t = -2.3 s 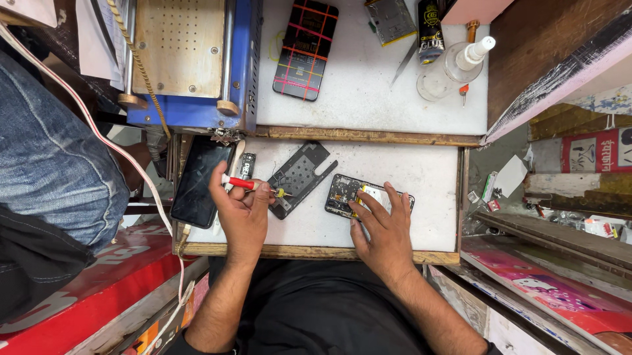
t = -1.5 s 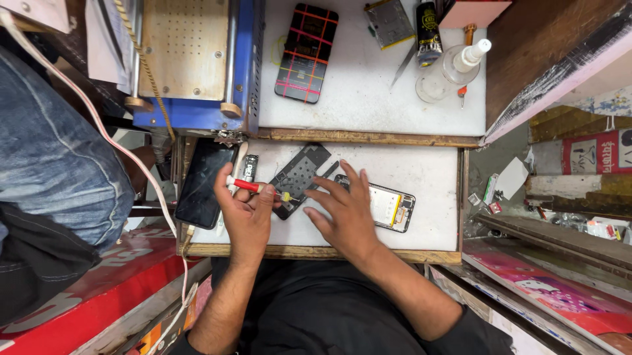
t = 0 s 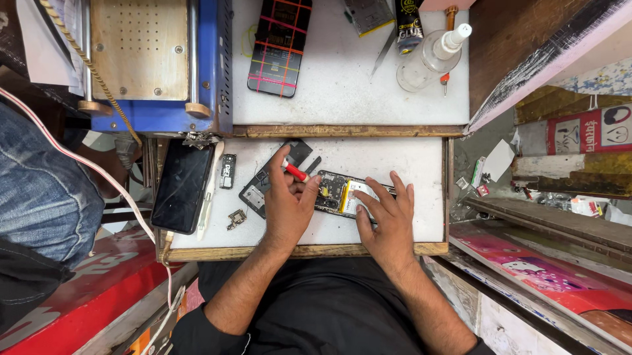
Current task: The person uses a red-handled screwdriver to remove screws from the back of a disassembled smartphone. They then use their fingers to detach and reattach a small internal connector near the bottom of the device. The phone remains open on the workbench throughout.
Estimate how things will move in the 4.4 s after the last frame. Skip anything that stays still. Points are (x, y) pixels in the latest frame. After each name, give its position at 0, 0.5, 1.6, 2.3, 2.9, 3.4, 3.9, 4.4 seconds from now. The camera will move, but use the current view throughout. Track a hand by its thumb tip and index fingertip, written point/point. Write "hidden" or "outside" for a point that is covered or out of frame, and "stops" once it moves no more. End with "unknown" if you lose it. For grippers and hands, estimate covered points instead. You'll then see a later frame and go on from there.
red-handled screwdriver: (302, 177) (303, 177) hidden hidden hidden hidden (300, 185) (236, 189)
left hand: (315, 179)/(287, 149) (316, 178)/(288, 150) (334, 206)/(356, 198) (334, 206)/(352, 193) (336, 204)/(356, 196) (329, 202)/(350, 192) (312, 191)/(291, 166) (246, 193)/(224, 173)
right hand: (361, 209)/(356, 195) (362, 209)/(357, 195) (362, 209)/(358, 193) (360, 208)/(357, 192) (344, 212)/(345, 195) (345, 206)/(342, 174) (335, 207)/(336, 182) (334, 211)/(334, 183)

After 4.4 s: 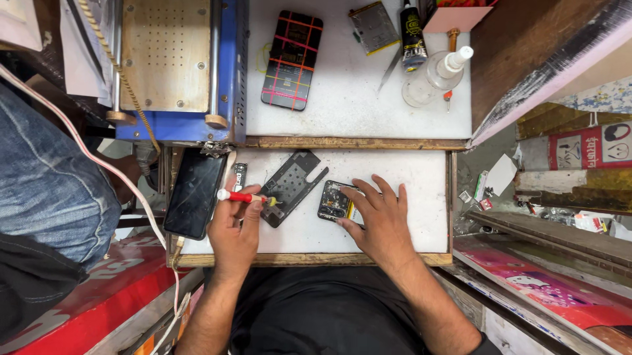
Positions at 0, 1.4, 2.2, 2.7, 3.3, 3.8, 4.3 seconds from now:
red-handled screwdriver: (248, 198) (298, 256) (294, 274) (308, 289) (310, 299) (310, 253) (239, 216)
opened smartphone with exposed battery: (360, 206) (340, 291) (341, 293) (350, 287) (359, 282) (354, 265) (352, 218)
left hand: (257, 203)/(237, 182) (318, 264)/(334, 240) (320, 278)/(329, 248) (335, 285)/(334, 252) (338, 287)/(341, 259) (322, 255)/(318, 222) (244, 220)/(246, 210)
right hand: (342, 222)/(343, 194) (346, 295)/(352, 246) (353, 284)/(353, 248) (355, 282)/(350, 264) (356, 287)/(356, 270) (348, 254)/(348, 242) (332, 215)/(324, 183)

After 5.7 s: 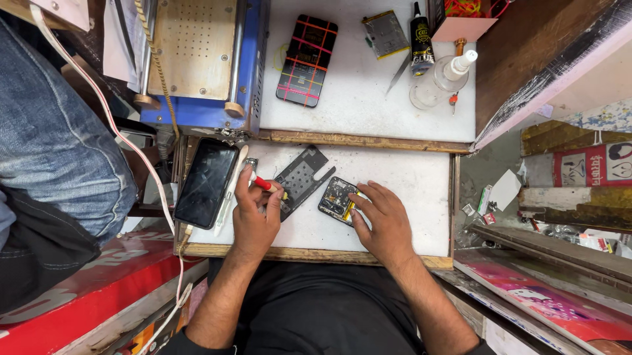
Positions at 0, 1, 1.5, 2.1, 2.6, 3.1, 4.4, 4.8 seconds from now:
red-handled screwdriver: (267, 185) (297, 186) (301, 185) hidden hidden (309, 187) (333, 206) (324, 202)
left hand: (278, 193)/(249, 168) (306, 195)/(279, 166) (310, 193)/(284, 165) (330, 201)/(332, 188) (330, 202)/(340, 182) (318, 192)/(304, 165) (342, 213)/(330, 188) (334, 206)/(317, 186)
right hand: (354, 211)/(351, 195) (349, 216)/(348, 195) (351, 217)/(349, 196) (352, 217)/(350, 197) (352, 216)/(350, 196) (351, 215)/(349, 196) (355, 218)/(355, 213) (348, 224)/(351, 197)

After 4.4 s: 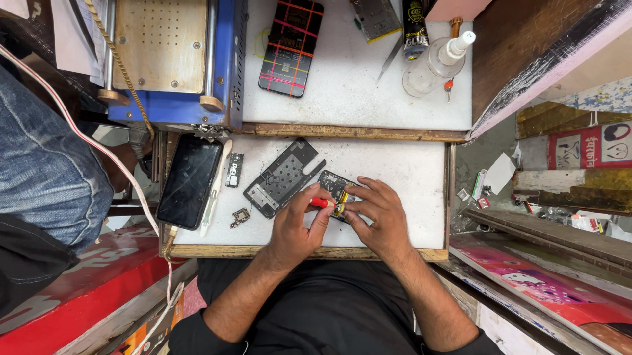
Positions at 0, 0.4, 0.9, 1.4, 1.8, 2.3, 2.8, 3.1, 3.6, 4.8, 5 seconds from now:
red-handled screwdriver: (322, 203) (312, 199) (293, 183) (294, 183) (297, 185) (311, 195) (319, 202) (321, 205) (317, 202) (313, 201) (301, 189)
left hand: (332, 209)/(317, 184) (323, 202)/(304, 183) (299, 187)/(274, 160) (300, 187)/(278, 162) (305, 191)/(281, 162) (315, 200)/(294, 171) (327, 206)/(308, 180) (330, 209)/(315, 186) (326, 207)/(308, 184) (325, 201)/(307, 187) (311, 191)/(291, 175)
right hand: (346, 213)/(347, 208) (340, 219)/(342, 192) (340, 217)/(341, 190) (340, 215)/(341, 190) (342, 215)/(342, 192) (345, 212)/(346, 206) (343, 214)/(347, 208) (345, 214)/(348, 208) (345, 212)/(350, 206) (339, 219)/(347, 194) (342, 214)/(346, 192)

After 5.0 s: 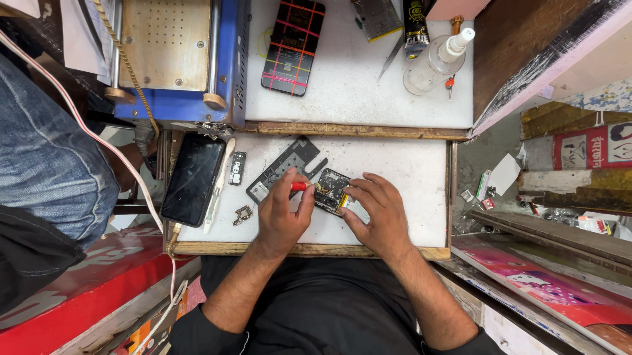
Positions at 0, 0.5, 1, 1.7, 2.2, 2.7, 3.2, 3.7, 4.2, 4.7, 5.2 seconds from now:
left hand: (311, 189)/(291, 172) (315, 189)/(298, 171) (313, 188)/(296, 170) (315, 189)/(299, 173) (310, 188)/(289, 171) (311, 189)/(293, 171) (313, 189)/(296, 173) (311, 190)/(290, 174) (312, 191)/(293, 174) (313, 191)/(297, 175) (326, 198)/(333, 183)
right hand: (343, 212)/(347, 190) (344, 209)/(347, 189) (346, 209)/(347, 190) (331, 219)/(329, 192) (327, 216)/(330, 188) (327, 214)/(330, 188) (327, 214)/(330, 188) (327, 214)/(326, 187) (326, 214)/(328, 187) (327, 214)/(329, 186) (331, 213)/(335, 190)

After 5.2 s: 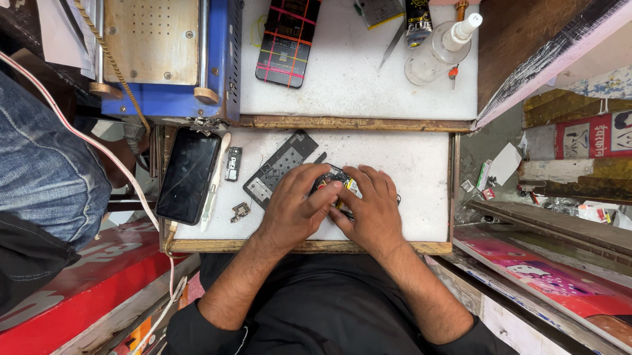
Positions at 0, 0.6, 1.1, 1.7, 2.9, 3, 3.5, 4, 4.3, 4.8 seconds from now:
red-handled screwdriver: hidden hidden hidden hidden hidden (317, 181) (242, 174) (261, 165) (257, 170) (280, 176)
left hand: (327, 195)/(334, 181) (325, 189)/(341, 168) (328, 187)/(342, 167) (324, 185)/(337, 167) (326, 188)/(335, 166) (319, 184)/(318, 158) (257, 178)/(214, 157) (276, 171)/(244, 148) (275, 176)/(237, 150) (294, 184)/(260, 156)
right hand: (332, 209)/(336, 185) (332, 209)/(336, 182) (335, 212)/(340, 179) (369, 226)/(383, 188) (372, 230)/(388, 190) (371, 229)/(387, 189) (372, 222)/(386, 188) (374, 222)/(389, 187) (365, 216)/(370, 194) (334, 215)/(334, 195)

